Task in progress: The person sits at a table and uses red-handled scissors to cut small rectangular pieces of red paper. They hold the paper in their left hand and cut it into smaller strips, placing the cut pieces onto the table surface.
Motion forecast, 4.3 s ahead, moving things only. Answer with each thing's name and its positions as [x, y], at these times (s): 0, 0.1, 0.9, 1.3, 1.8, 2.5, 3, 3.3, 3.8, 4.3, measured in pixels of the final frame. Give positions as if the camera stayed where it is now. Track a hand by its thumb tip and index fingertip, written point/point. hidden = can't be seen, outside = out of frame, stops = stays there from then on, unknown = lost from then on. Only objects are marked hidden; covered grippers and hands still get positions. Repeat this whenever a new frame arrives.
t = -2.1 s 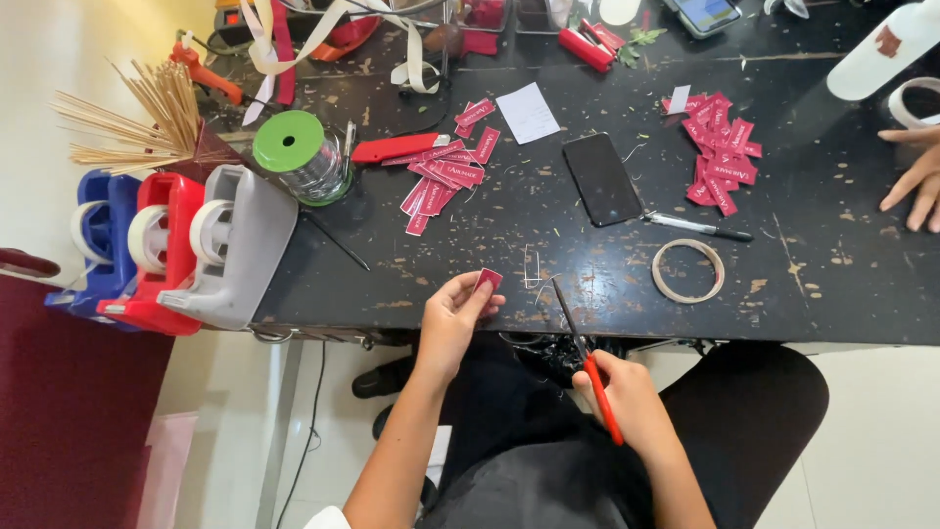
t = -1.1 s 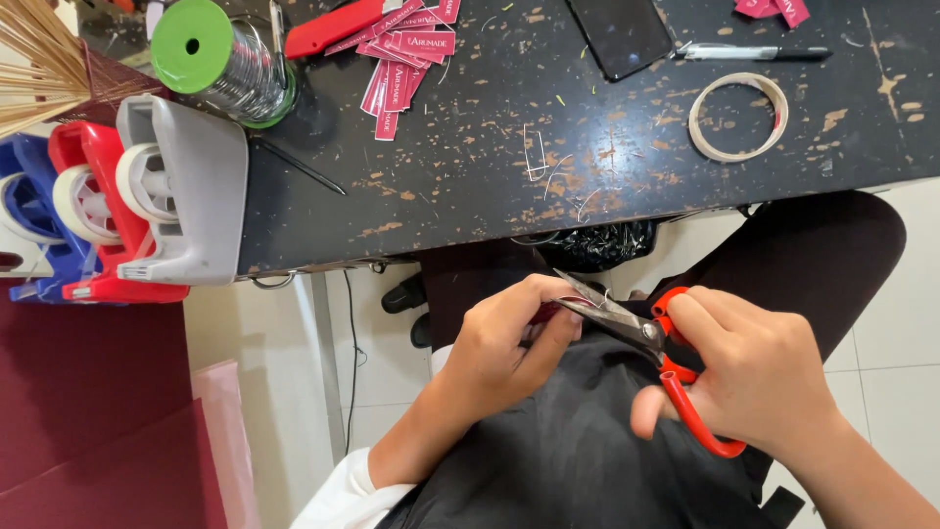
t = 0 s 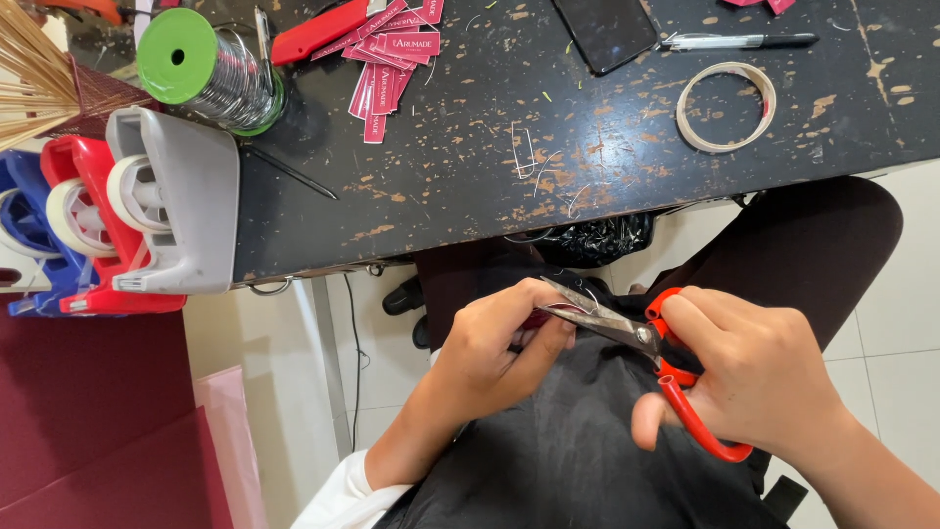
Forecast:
red-handled scissors: [645, 338] [645, 338] [638, 332] [631, 319] [605, 224] [613, 192] [586, 199] [597, 193] [593, 249] [602, 292]
red paper label with white lettering: [536, 317] [552, 315] [554, 308] [550, 295] [532, 172] [530, 236] [496, 204] [487, 211] [507, 229] [514, 283]
left hand: [564, 316]/[571, 320] [546, 312]/[569, 324] [535, 300]/[557, 325] [532, 282]/[556, 310] [528, 177]/[549, 172] [550, 234]/[543, 219] [496, 200]/[504, 203] [486, 203]/[513, 210] [502, 219]/[524, 224] [534, 278]/[544, 272]
right hand: [615, 428]/[694, 347] [618, 430]/[694, 348] [596, 400]/[696, 349] [593, 381]/[691, 337] [584, 244]/[637, 246] [559, 225]/[584, 223] [662, 160]/[586, 261] [668, 170]/[590, 255] [570, 320]/[611, 268] [567, 370]/[640, 300]

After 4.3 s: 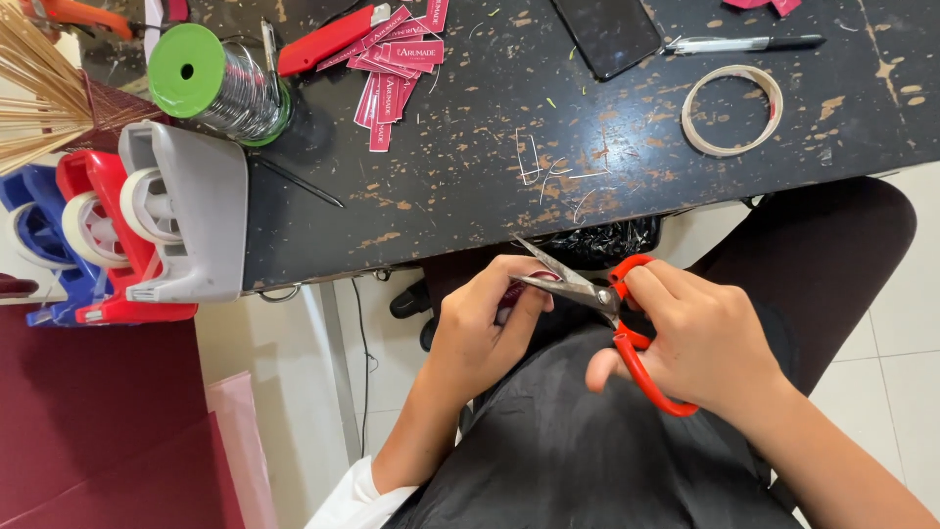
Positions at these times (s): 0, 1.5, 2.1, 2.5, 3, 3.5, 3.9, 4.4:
red-handled scissors: [605, 300] [606, 309] [606, 310] [608, 311] [608, 309] [605, 287] [598, 244] [629, 233]
red paper label with white lettering: [517, 292] [519, 301] [533, 298] [538, 299] [539, 298] [541, 271] [542, 213] [550, 186]
left hand: [537, 287]/[547, 281] [540, 296]/[548, 295] [524, 290]/[542, 294] [525, 291]/[547, 298] [522, 287]/[545, 302] [525, 260]/[542, 278] [532, 190]/[540, 228] [542, 181]/[566, 181]
right hand: [572, 378]/[644, 307] [575, 393]/[643, 316] [574, 391]/[651, 324] [572, 379]/[652, 321] [573, 370]/[655, 321] [570, 338]/[658, 308] [570, 282]/[630, 271] [621, 234]/[640, 270]

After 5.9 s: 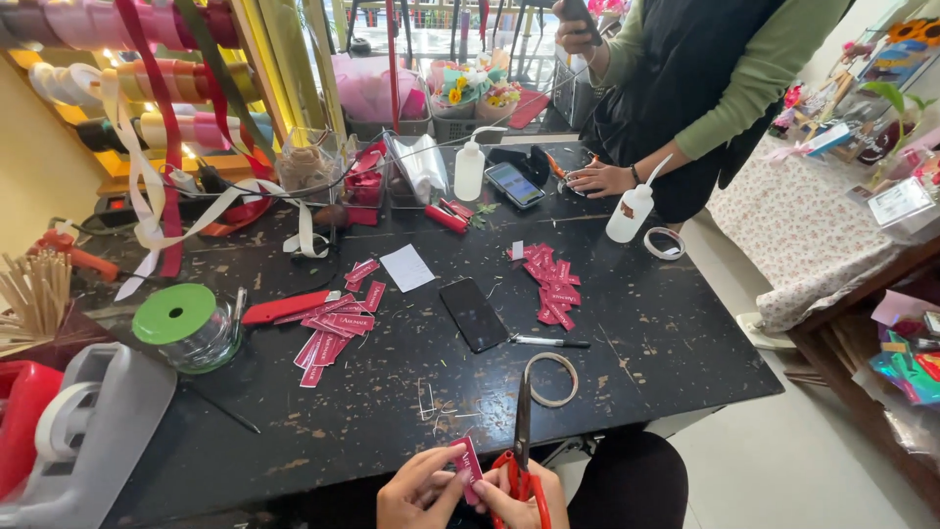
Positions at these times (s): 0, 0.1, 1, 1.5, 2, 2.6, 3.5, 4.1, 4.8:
red-handled scissors: [521, 453] [522, 454] [518, 467] [534, 464] [529, 451] [531, 456] [485, 520] stops
red paper label with white lettering: [467, 469] [466, 470] [455, 484] [478, 475] [473, 474] [469, 469] [440, 458] stops
left hand: [472, 477]/[466, 445] [471, 479]/[465, 446] [466, 502]/[468, 480] [486, 491]/[485, 484] [480, 487]/[478, 479] [481, 490]/[478, 475] [459, 483]/[445, 460] stops
right hand: [471, 481]/[497, 497] [471, 482]/[501, 497] [467, 501]/[497, 517] [487, 495]/[517, 505] [482, 489]/[502, 501] [484, 485]/[491, 503] outside stops

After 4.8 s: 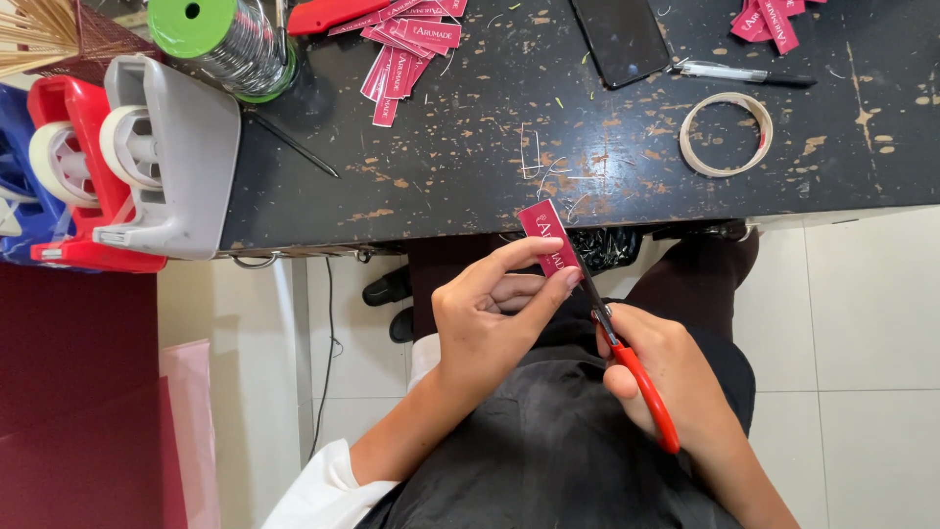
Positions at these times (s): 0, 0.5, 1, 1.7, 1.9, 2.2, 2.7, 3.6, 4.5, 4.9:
red-handled scissors: [605, 320] [605, 320] [603, 320] [599, 318] [597, 317] [598, 316] [595, 314] [592, 287] [572, 224] [627, 200]
red paper label with white lettering: [549, 241] [550, 241] [550, 241] [547, 238] [546, 237] [547, 236] [555, 254] [560, 228] [538, 172] [541, 189]
left hand: [572, 273]/[555, 245] [571, 278]/[543, 232] [570, 278]/[542, 230] [568, 274]/[540, 226] [566, 274]/[539, 226] [565, 271]/[541, 221] [541, 237]/[538, 216] [550, 214]/[542, 186] [528, 160]/[521, 137] [531, 175]/[523, 136]
right hand: [616, 374]/[614, 363] [612, 378]/[617, 365] [608, 375]/[617, 367] [588, 360]/[627, 362] [618, 356]/[625, 365] [607, 347]/[629, 360] [622, 353]/[605, 360] [585, 329]/[595, 331] [557, 245]/[582, 278] [574, 225]/[599, 249]

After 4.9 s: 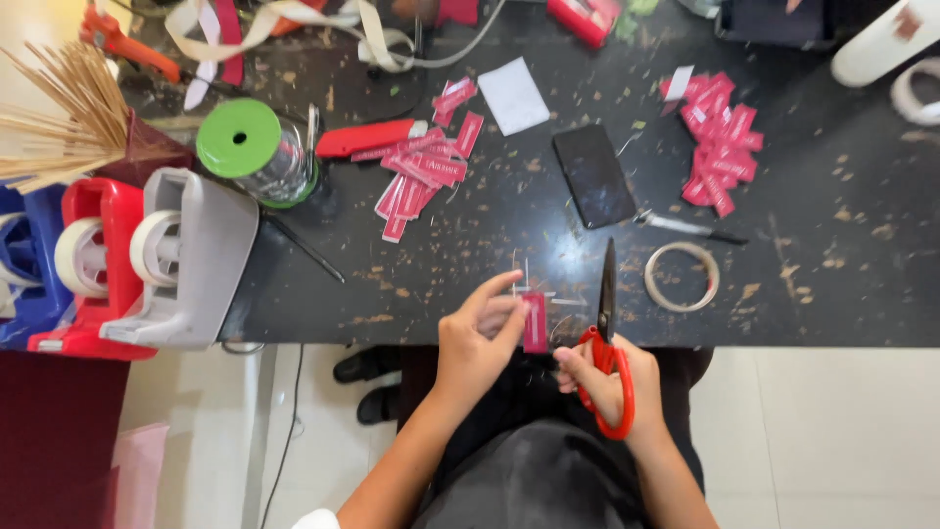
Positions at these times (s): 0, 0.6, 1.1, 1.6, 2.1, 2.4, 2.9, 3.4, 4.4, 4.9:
red-handled scissors: [604, 332] [587, 335] [667, 346] [613, 355] [613, 372] [617, 369] [632, 414] [583, 435] stops
red paper label with white lettering: [533, 322] [545, 375] [572, 345] [550, 340] [508, 326] [502, 313] [503, 331] [521, 364] [532, 386] [530, 384]
left hand: [526, 309]/[520, 275] [541, 360]/[561, 314] [571, 373]/[572, 348] [564, 375]/[567, 356] [527, 355]/[525, 334] [523, 343]/[519, 326] [528, 364]/[519, 342] [534, 395]/[533, 374] [550, 419]/[540, 392] [545, 417]/[539, 391]
right hand: [559, 349]/[580, 372] [551, 370]/[581, 378] [593, 363]/[615, 391] [577, 362]/[565, 368] [627, 432]/[581, 382] [664, 372]/[587, 419] [634, 456]/[611, 436] [562, 486]/[598, 459] [547, 496]/[599, 451] [544, 503]/[607, 458]

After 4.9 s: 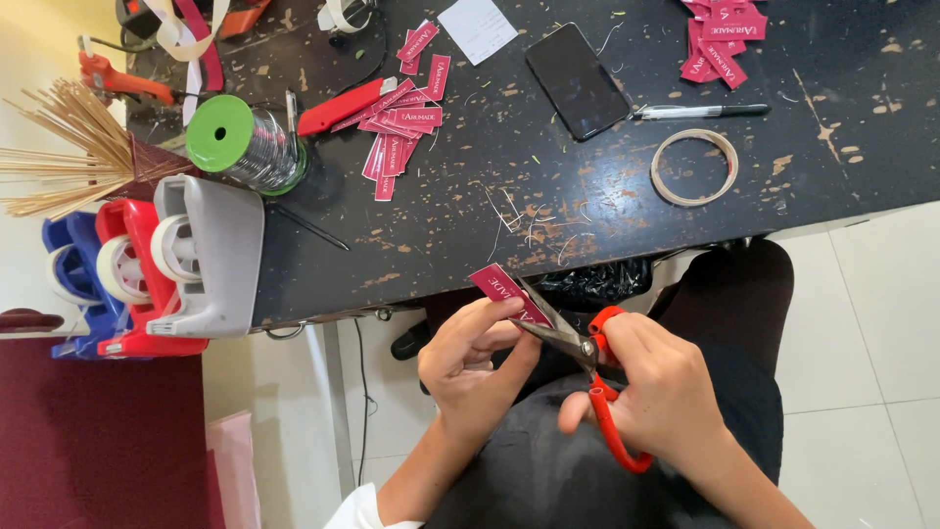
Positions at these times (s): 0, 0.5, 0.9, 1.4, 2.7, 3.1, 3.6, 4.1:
red paper label with white lettering: [508, 298] [504, 300] [507, 306] [505, 303] [503, 290] [510, 295] [543, 316] [547, 309]
left hand: [532, 330]/[516, 303] [530, 330]/[512, 306] [533, 333]/[513, 312] [534, 332]/[508, 307] [492, 304]/[479, 277] [503, 292]/[494, 282] [533, 308]/[524, 290] [536, 302]/[525, 281]
right hand: [548, 416]/[616, 366] [545, 421]/[615, 367] [548, 423]/[612, 369] [548, 415]/[620, 374] [545, 400]/[630, 380] [569, 397]/[618, 374] [556, 406]/[616, 367] [551, 380]/[623, 363]

